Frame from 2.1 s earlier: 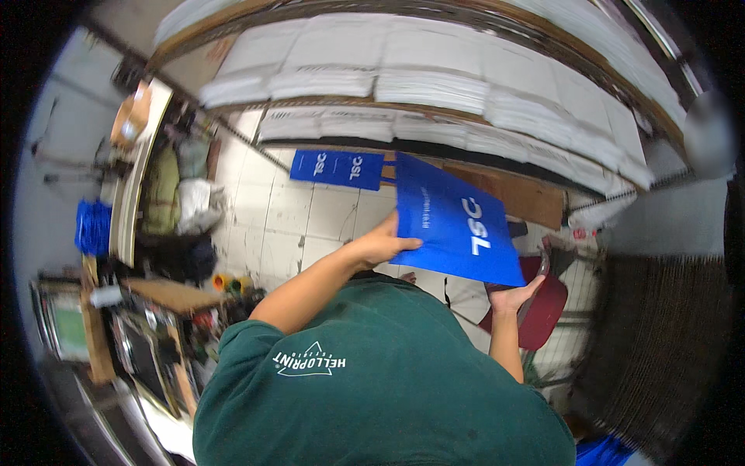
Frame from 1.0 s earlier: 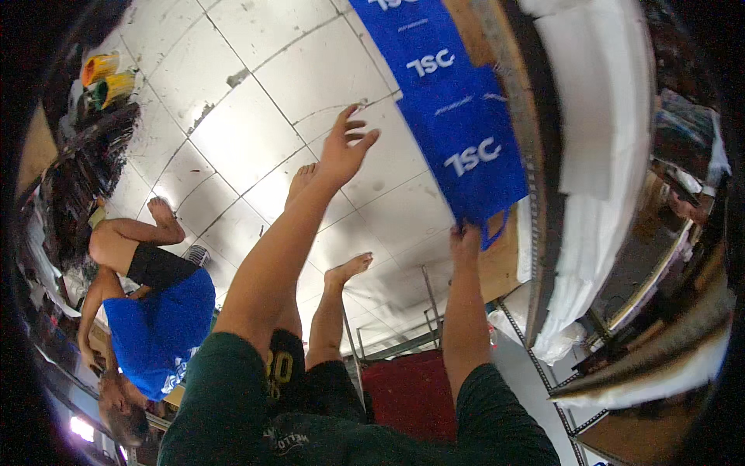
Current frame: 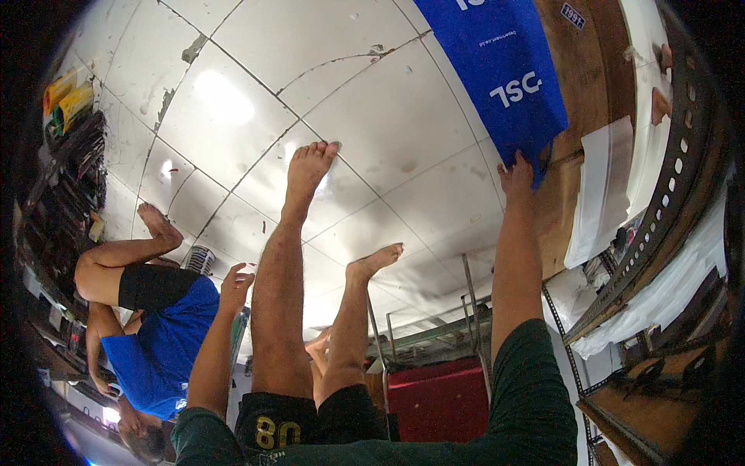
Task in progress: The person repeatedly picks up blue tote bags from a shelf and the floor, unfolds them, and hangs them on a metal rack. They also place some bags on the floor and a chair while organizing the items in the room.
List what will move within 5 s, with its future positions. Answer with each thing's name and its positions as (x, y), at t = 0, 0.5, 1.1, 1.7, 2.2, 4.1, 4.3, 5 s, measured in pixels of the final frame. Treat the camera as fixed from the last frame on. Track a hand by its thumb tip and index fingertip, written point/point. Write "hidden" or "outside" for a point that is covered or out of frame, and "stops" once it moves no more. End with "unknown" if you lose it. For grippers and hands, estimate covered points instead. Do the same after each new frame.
left hand: (251, 278)/(244, 264) (247, 354)/(238, 341) (195, 432)/(180, 413) unknown
right hand: (501, 162)/(514, 158) (419, 352)/(423, 343) outside outside outside outside outside outside

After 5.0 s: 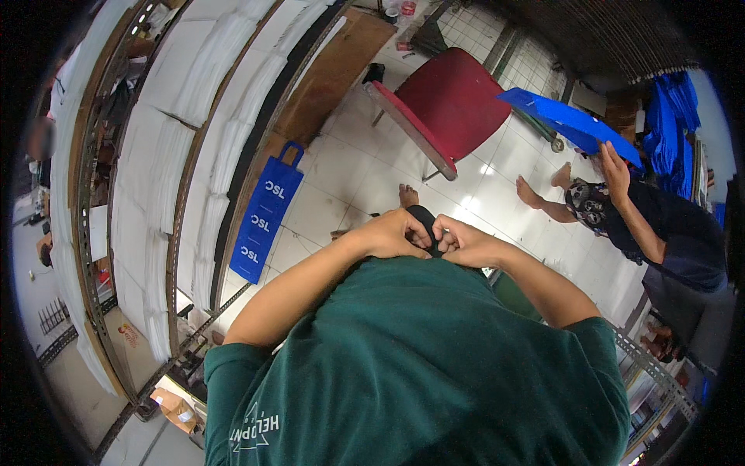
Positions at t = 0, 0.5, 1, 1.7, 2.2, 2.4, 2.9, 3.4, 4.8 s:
blue DSL tote bag: (570, 123) (570, 123) (570, 123) (570, 123) (581, 168) (580, 174) (145, 196) (250, 269) (293, 157)
left hand: (428, 256)/(426, 248) (420, 254)/(420, 242) (419, 258)/(416, 245) (423, 259)/(416, 247) (354, 241)/(360, 230) (363, 224)/(363, 209) (257, 177)/(222, 134) (302, 293)/(280, 280) (382, 257)/(377, 265)
right hand: (440, 258)/(440, 243) (430, 244)/(438, 235) (434, 244)/(449, 232) (436, 243)/(452, 238) (581, 197)/(562, 187) (590, 174)/(578, 167) (381, 84)/(344, 81) (354, 162)/(354, 157) (326, 118)/(324, 115)

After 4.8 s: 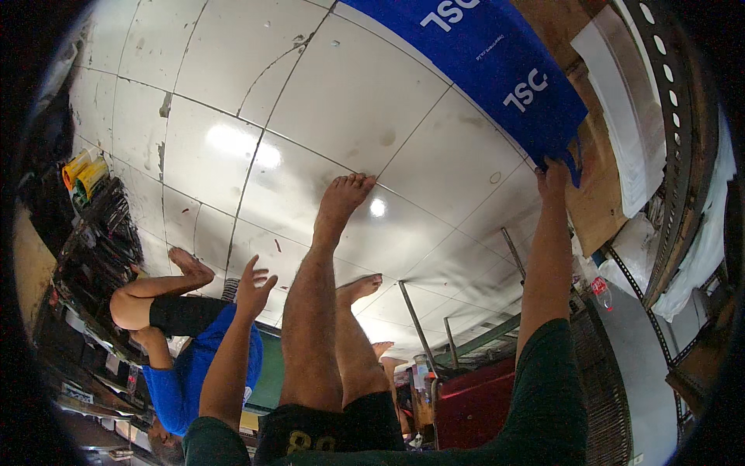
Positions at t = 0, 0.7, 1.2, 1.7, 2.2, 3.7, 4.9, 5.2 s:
blue DSL tote bag: hidden hidden hidden outside outside (609, 355) (574, 152) (566, 144)
left hand: (278, 277)/(259, 254) (287, 289)/(269, 265) (336, 341)/(336, 318) outside outside (595, 329)/(605, 296) (520, 126)/(531, 108) (504, 118)/(513, 105)
right hand: (549, 160)/(553, 154) (505, 189)/(521, 186) (442, 400)/(477, 367) outside outside (603, 345)/(605, 337) (566, 194)/(574, 191) (557, 187)/(565, 185)

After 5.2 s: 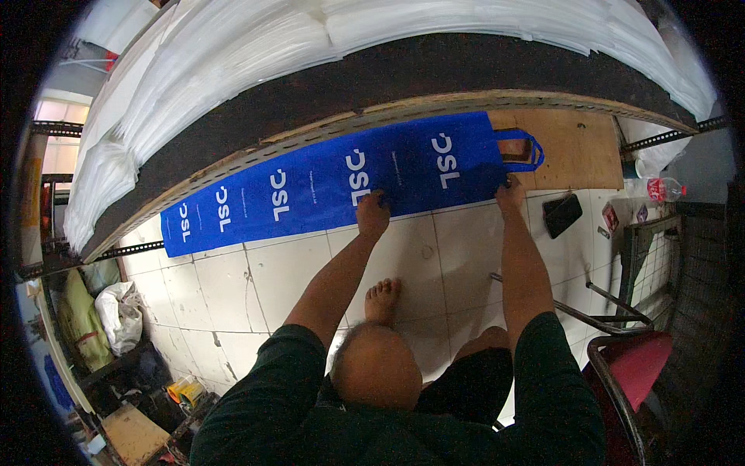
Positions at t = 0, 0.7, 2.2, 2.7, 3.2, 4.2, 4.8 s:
blue DSL tote bag: hidden hidden hidden hidden (720, 254) (538, 191) (517, 151)
left hand: (384, 207)/(380, 192) (477, 208)/(472, 183) unknown
right hand: (502, 185)/(508, 174) (500, 274)/(522, 261) unknown

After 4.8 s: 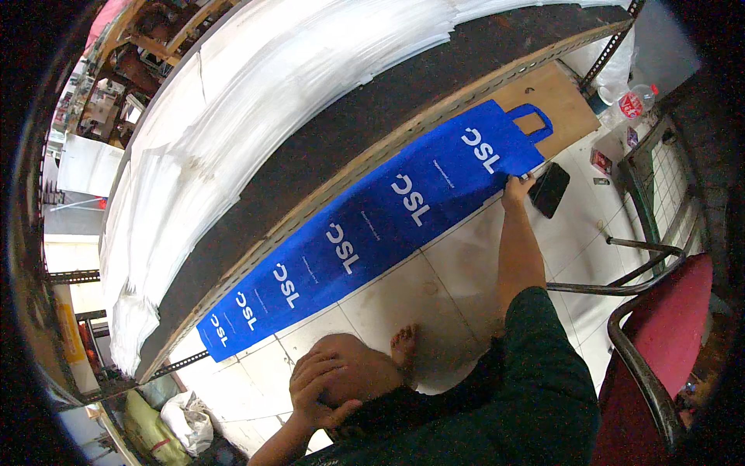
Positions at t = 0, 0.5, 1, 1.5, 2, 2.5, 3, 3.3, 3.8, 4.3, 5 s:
red padded metal chair: (658, 349) (658, 349) (658, 349) (658, 349) (636, 380) (614, 402) (617, 423) stops
left hand: (362, 397)/(345, 369) (366, 381)/(354, 351) (368, 379)/(356, 348) (400, 344)/(392, 309) unknown
right hand: (509, 172)/(525, 169) (508, 183)/(525, 175) (506, 179)/(529, 175) (489, 252)/(514, 242) (550, 465)/(548, 453) unknown

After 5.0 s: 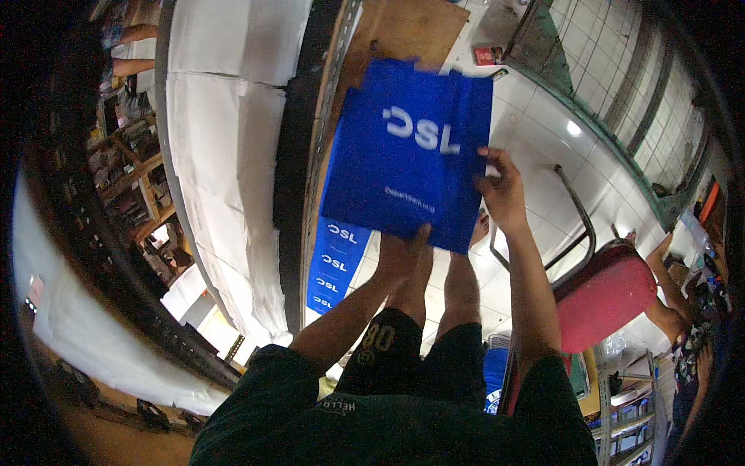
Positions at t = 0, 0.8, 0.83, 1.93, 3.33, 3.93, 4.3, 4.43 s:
blue DSL tote bag: (410, 151) (388, 104) (387, 103) (413, 77) stops
left hand: (427, 224)/(407, 203) (379, 150)/(359, 145) (382, 157)/(361, 153) (416, 252)/(404, 236) (493, 261)/(484, 209) unknown
right hand: (479, 176)/(481, 149) (412, 101)/(416, 90) (412, 102)/(416, 90) (441, 150)/(454, 134) (531, 431)/(524, 445) (535, 401)/(533, 411) (566, 392)/(570, 398) (585, 395)/(592, 397)

